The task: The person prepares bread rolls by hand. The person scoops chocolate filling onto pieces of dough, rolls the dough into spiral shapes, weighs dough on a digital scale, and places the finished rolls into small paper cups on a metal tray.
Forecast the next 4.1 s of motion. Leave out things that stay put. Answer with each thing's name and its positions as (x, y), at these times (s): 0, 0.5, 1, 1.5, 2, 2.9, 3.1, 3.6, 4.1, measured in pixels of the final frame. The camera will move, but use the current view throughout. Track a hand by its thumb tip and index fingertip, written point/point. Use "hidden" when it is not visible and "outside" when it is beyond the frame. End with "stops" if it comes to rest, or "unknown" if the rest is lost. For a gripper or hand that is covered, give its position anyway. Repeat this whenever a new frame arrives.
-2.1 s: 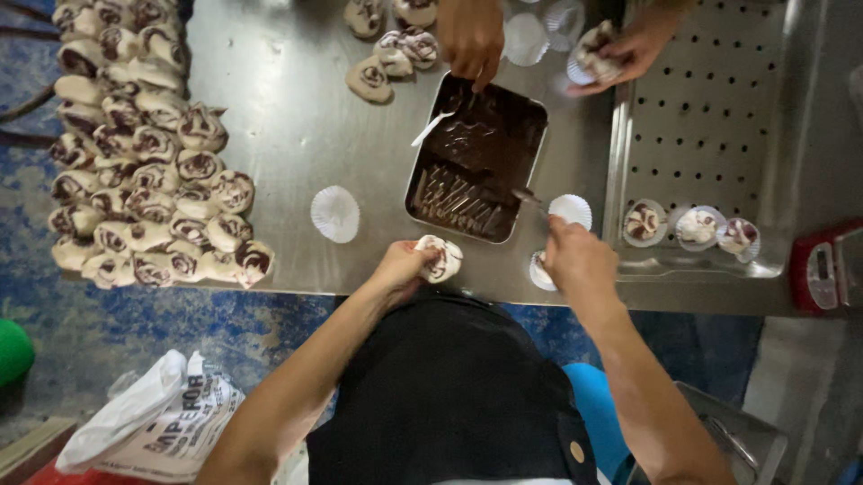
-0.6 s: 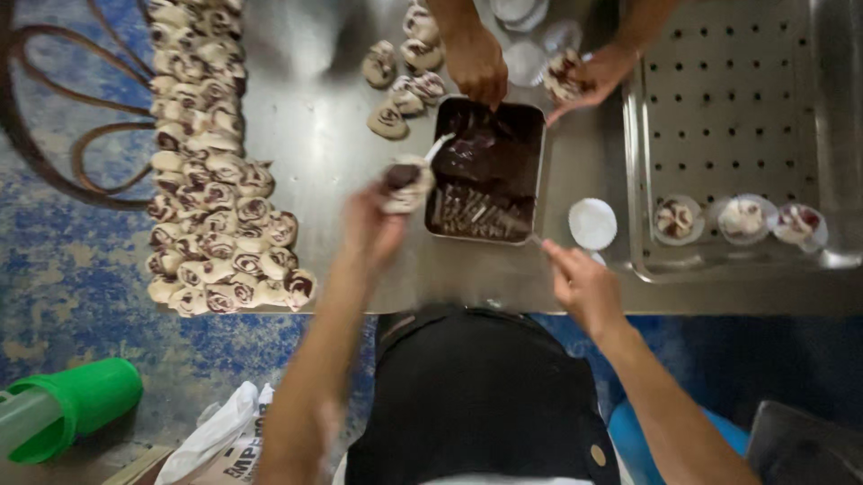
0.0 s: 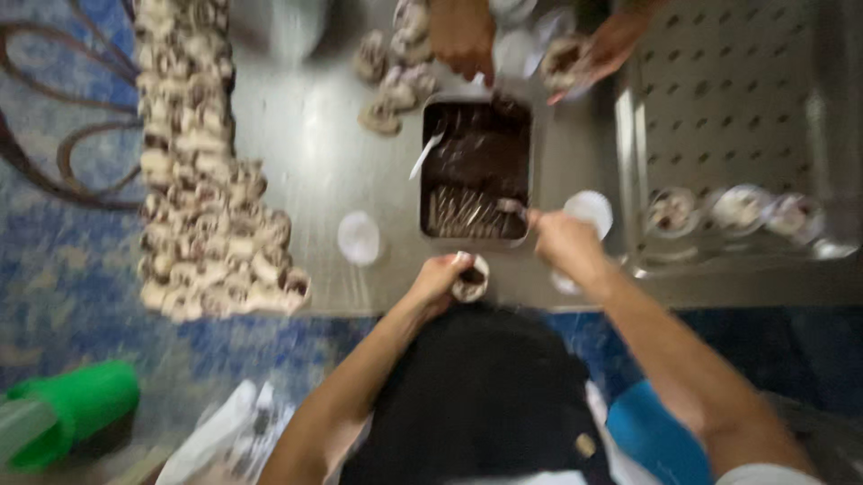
marbled dough piece: (469, 278) (465, 256) (465, 183) (463, 180) (483, 208) (496, 243) (503, 224) (520, 249) (504, 261)
metal spoon: (515, 209) (512, 227) hidden hidden hidden (525, 210) stops
left hand: (466, 263)/(475, 266) (455, 232)/(476, 236) (439, 169)/(451, 160) (459, 171)/(457, 151) (482, 209)/(483, 182) (475, 260)/(501, 196) (457, 227)/(486, 184) (490, 226)/(542, 204) (459, 303)/(499, 231)
right hand: (551, 230)/(530, 215) (548, 244)/(535, 238) (530, 259)/(524, 226) (504, 212)/(500, 185) (508, 220)/(511, 201) (498, 268)/(502, 227) (517, 240)/(529, 226) (533, 270)/(545, 244) (536, 278)/(531, 239)

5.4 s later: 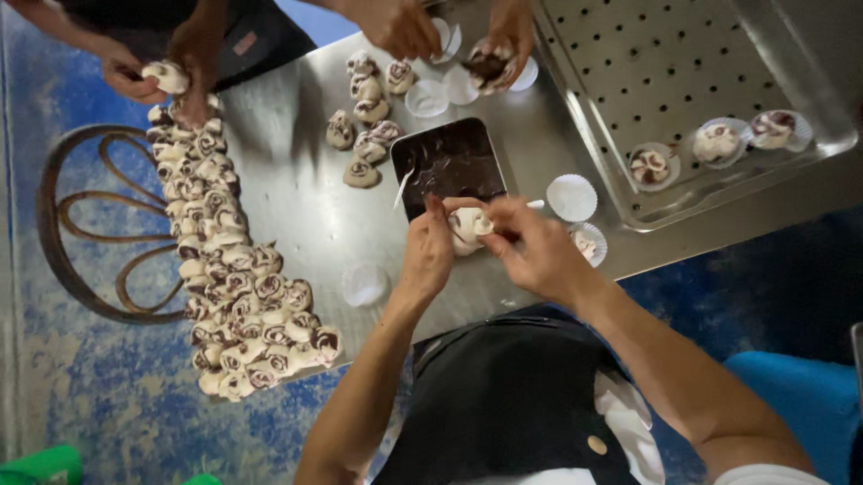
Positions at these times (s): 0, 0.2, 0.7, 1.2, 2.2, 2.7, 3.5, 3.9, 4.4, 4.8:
marbled dough piece: (468, 228) (461, 238) (439, 281) (514, 214) (647, 96) (628, 111) stops
white paper cup: (364, 284) (364, 284) (364, 284) (360, 278) (644, 100) (633, 112) stops
marbled roll in a paper cup: (585, 244) (585, 244) (585, 244) (585, 244) (585, 244) (575, 245) (679, 85) (693, 92) stops
left hand: (431, 200)/(479, 210) (430, 205)/(477, 213) (403, 259)/(421, 243) (345, 338)/(358, 326) (413, 274)/(437, 305) (416, 266)/(439, 301) (420, 255)/(438, 284) (430, 264)/(435, 287) (365, 308)/(392, 316) (326, 334)/(368, 322)
right hand: (487, 238)/(492, 213) (475, 247)/(474, 237) (445, 278)/(439, 266) (360, 291)/(345, 283) (635, 101)/(668, 77) (572, 234)/(583, 215) (673, 75)/(701, 46) (500, 140)/(501, 127) (316, 281)/(312, 267) (289, 299)/(295, 289)

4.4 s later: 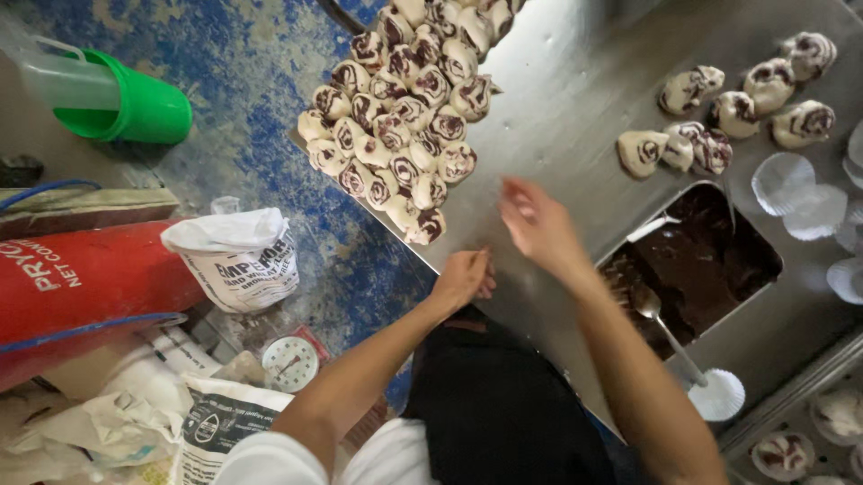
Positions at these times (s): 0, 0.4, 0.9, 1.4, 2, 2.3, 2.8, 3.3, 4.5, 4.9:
marbled dough piece: (456, 160) (460, 184) (608, 336) (635, 402) (580, 342) (557, 331) (573, 310) (553, 307) (588, 326) (585, 326)
metal spoon: (669, 334) (669, 334) (669, 334) (669, 334) (669, 334) (667, 334) (650, 295) (645, 315) (678, 325) (660, 348)
left hand: (487, 249)/(491, 275) (440, 229)/(476, 263) (604, 248)/(665, 226) (646, 281)/(689, 256) (584, 357)/(587, 340) (559, 320)/(560, 320) (571, 297)/(579, 298) (557, 294)/(558, 296) (590, 311)/(595, 309) (586, 312)/(591, 309)
right hand: (505, 209)/(511, 182) (466, 186)/(476, 180) (634, 333)/(713, 245) (693, 408)/(757, 359) (715, 364)/(743, 363) (677, 357)/(682, 358) (642, 339)/(661, 309) (659, 363)/(656, 333) (667, 373)/(675, 353) (681, 382)/(667, 357)

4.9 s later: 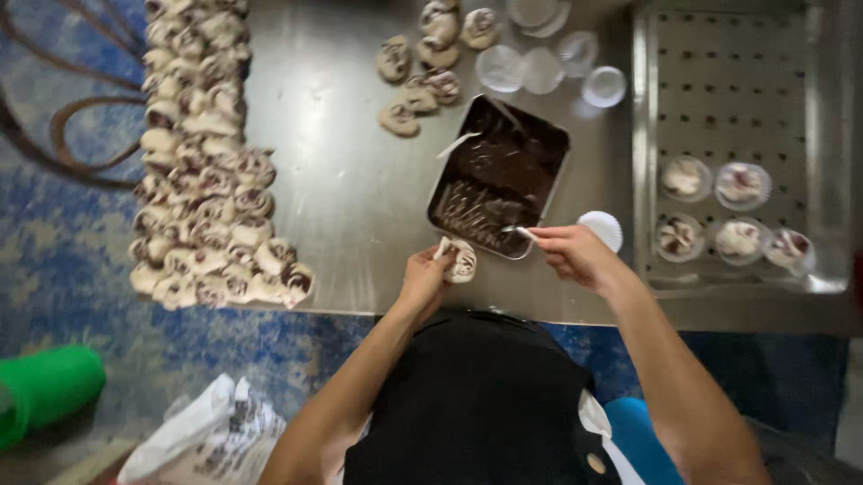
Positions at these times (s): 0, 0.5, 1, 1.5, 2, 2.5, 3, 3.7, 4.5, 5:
marbled dough piece: (458, 260) (477, 209) (476, 206) (467, 206) (470, 232) (480, 215) (413, 180) (449, 194) (496, 201) (525, 220)
metal spoon: (520, 232) (495, 211) (506, 214) (524, 234) (528, 235) (499, 223) (535, 222) (500, 194) hidden hidden
left hand: (454, 250)/(460, 246) (454, 193)/(470, 185) (459, 186)/(475, 184) (478, 204)/(472, 185) (462, 213)/(471, 207) (456, 199)/(474, 194) (379, 162)/(400, 154) (462, 200)/(458, 179) (502, 210)/(500, 183) (514, 221)/(527, 202)
right hand: (542, 241)/(525, 233) (529, 254)/(513, 222) (536, 252)/(529, 229) (548, 258)/(535, 239) (551, 256)/(540, 241) (511, 266)/(504, 231) (549, 263)/(547, 231) (525, 252)/(522, 216) (524, 219)/(528, 208) (548, 233)/(572, 192)

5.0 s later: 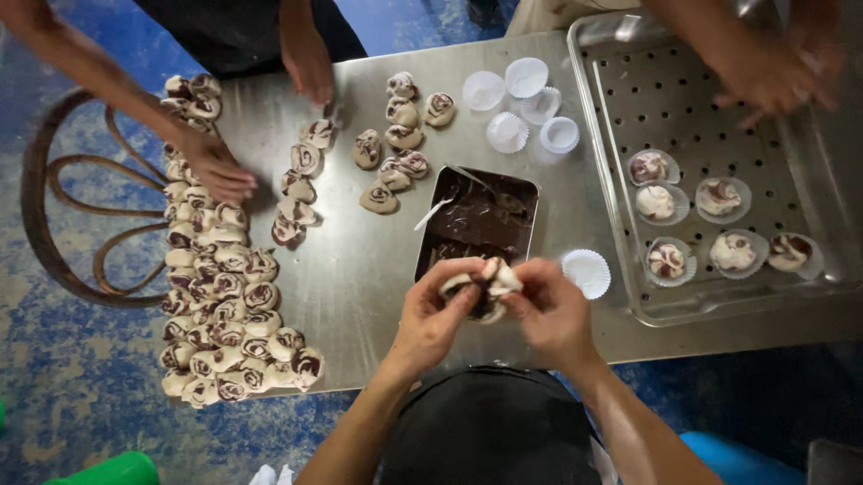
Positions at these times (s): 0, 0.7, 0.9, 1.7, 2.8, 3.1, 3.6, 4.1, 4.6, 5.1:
marbled dough piece: (483, 288) (475, 298) (478, 272) (482, 285) (482, 284) (483, 298) (492, 309) (590, 275) (579, 291) (570, 333)
white paper cup: (585, 273) (585, 273) (585, 273) (585, 273) (585, 273) (585, 273) (585, 273) (585, 273) (567, 287) (573, 335)
left hand: (476, 290)/(484, 270) (465, 315)/(454, 228) (432, 280)/(461, 242) (452, 288)/(466, 241) (461, 274)/(483, 267) (467, 274)/(491, 281) (475, 285)/(488, 260) (501, 303)/(506, 281) (571, 265)/(582, 267) (435, 296)/(460, 293)
right hand: (504, 298)/(516, 259) (491, 309)/(495, 288) (485, 286)/(502, 275) (493, 294)/(495, 277) (498, 289)/(502, 271) (498, 308)/(502, 287) (519, 313)/(520, 293) (593, 287)/(595, 264) (577, 306)/(582, 280) (559, 340)/(575, 314)

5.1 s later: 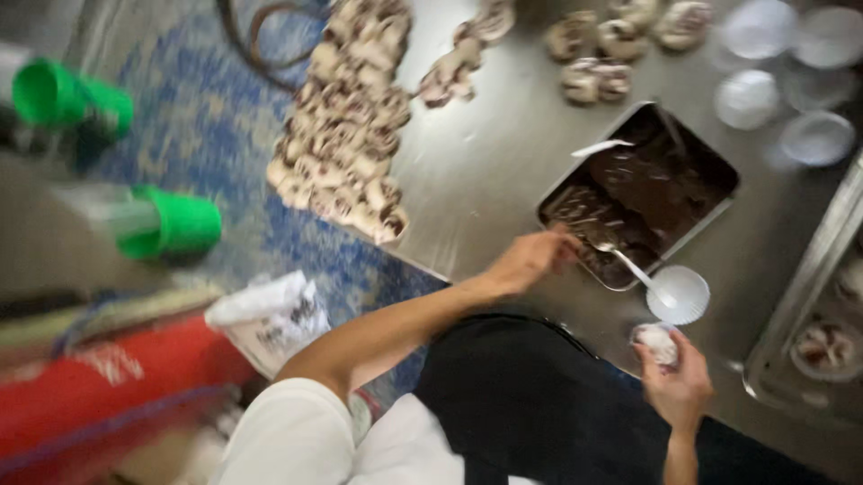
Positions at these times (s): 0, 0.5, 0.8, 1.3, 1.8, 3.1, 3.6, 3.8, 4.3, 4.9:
marbled dough piece: hidden (377, 186) (375, 191) (427, 201) (517, 247) (536, 276) (583, 281) (570, 290) (603, 301) (571, 263)
metal spoon: (631, 267) (631, 267) (631, 267) (631, 267) (631, 267) (676, 247) (626, 283) (650, 258) (640, 267) (629, 277)
left hand: (557, 233)/(577, 243) (371, 222)/(380, 214) (368, 227)/(375, 217) (380, 120)/(433, 88) (510, 157)/(586, 141) (542, 271)/(547, 271) (588, 271)/(593, 272) (577, 283)/(582, 286) (612, 293)/(616, 296) (574, 258)/(579, 255)
right hand: (642, 344)/(678, 331) (432, 207)/(425, 193) (373, 196)/(373, 186) (374, 145)/(375, 100) (556, 221)/(605, 121) (685, 297)/(689, 276) (634, 294)/(628, 286) (669, 296)/(668, 290) (638, 288)/(643, 284) (647, 314)/(648, 306)

